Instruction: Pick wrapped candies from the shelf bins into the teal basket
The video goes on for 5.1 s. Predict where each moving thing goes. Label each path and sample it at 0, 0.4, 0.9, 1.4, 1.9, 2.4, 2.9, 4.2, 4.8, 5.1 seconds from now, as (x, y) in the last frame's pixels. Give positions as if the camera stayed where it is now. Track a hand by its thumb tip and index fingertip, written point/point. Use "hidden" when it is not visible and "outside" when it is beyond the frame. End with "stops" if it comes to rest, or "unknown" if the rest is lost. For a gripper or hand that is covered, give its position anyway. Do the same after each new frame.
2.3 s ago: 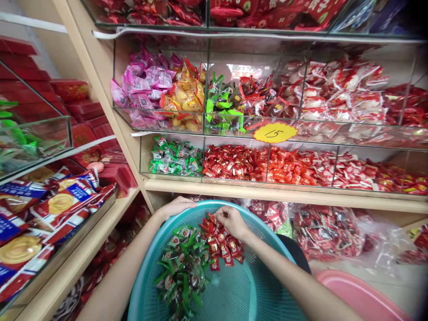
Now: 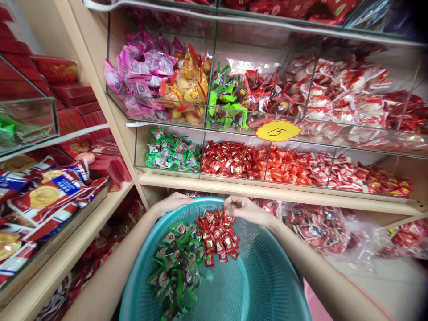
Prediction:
red wrapped candy: (224, 212) (220, 219) (223, 223) (223, 226) (220, 224) hidden hidden hidden hidden hidden
red wrapped candy: hidden hidden hidden hidden hidden hidden (216, 157) (233, 235) (232, 237) (230, 231)
right hand: (226, 213)/(224, 209) (226, 236)/(224, 225) (231, 242)/(226, 233) (231, 242)/(227, 237) (226, 236)/(224, 233) (226, 169)/(223, 168) (218, 160)/(216, 161) (236, 236)/(234, 242) (232, 239)/(233, 244) (232, 234)/(231, 239)

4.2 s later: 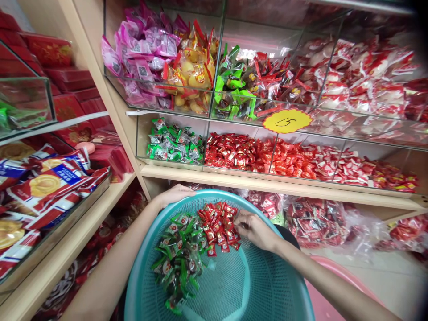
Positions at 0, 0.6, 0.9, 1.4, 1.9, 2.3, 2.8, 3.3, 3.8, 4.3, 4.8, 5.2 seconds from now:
teal plastic basket: (218, 263) (218, 264) (218, 263) (217, 257) (217, 254) (216, 260) (215, 260) (216, 261) (216, 246) (216, 240) (215, 252) (216, 252)
red wrapped candy: hidden hidden hidden hidden (221, 158) (232, 155) (232, 218) (226, 212) hidden hidden hidden hidden
red wrapped candy: hidden hidden hidden hidden hidden hidden hidden hidden hidden (214, 159) (233, 181) (235, 204)
right hand: (238, 227)/(236, 233) (234, 230)/(234, 234) (233, 225)/(232, 229) (236, 189)/(240, 197) (225, 164)/(217, 161) (230, 163)/(230, 157) (233, 224)/(232, 218) (228, 217)/(227, 214) (225, 176)/(228, 179) (214, 158)/(213, 161) (238, 175)/(238, 179) (239, 203)/(238, 207)

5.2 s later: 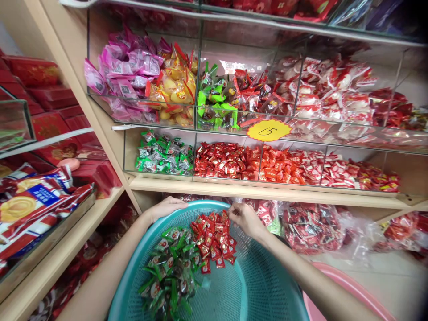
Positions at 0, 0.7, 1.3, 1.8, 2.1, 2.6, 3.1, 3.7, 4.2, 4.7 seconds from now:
teal plastic basket: (209, 268) (207, 261) (210, 248) (208, 241) (209, 240) (205, 246) (205, 253) (205, 254) (208, 259) (207, 262)
red wrapped candy: hidden hidden hidden hidden hidden hidden hidden (238, 157) (242, 157) (221, 218)
right hand: (231, 213)/(230, 218) (224, 212)/(224, 215) (234, 172)/(234, 175) (230, 166)/(229, 162) (234, 162)/(230, 164) (236, 159)/(232, 160) (236, 159)/(233, 159) (237, 157)/(234, 158) (242, 157)/(237, 158) (224, 216)/(223, 219)

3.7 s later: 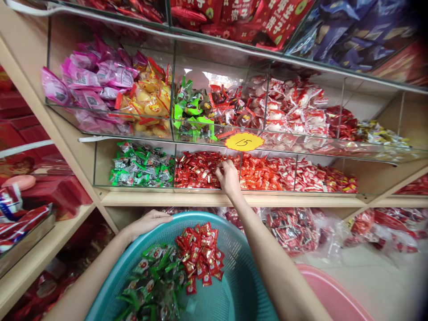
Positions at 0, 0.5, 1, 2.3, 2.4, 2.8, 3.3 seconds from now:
teal plastic basket: (186, 275) (190, 281) (188, 285) (186, 277) (187, 273) (191, 270) (191, 293)
red wrapped candy: (219, 168) (222, 169) (203, 232) (199, 228) (199, 228) hidden hidden
left hand: (173, 218)/(175, 225) (174, 219)/(175, 226) (173, 221)/(174, 228) (171, 222)/(168, 232) (171, 221)/(168, 232) (172, 220)/(168, 231) (173, 221)/(173, 229)
right hand: (219, 169)/(216, 170) (222, 169)/(218, 169) (206, 230)/(205, 233) (198, 228)/(202, 228) (200, 225)/(203, 227) (212, 178)/(210, 176) (214, 178)/(212, 176)

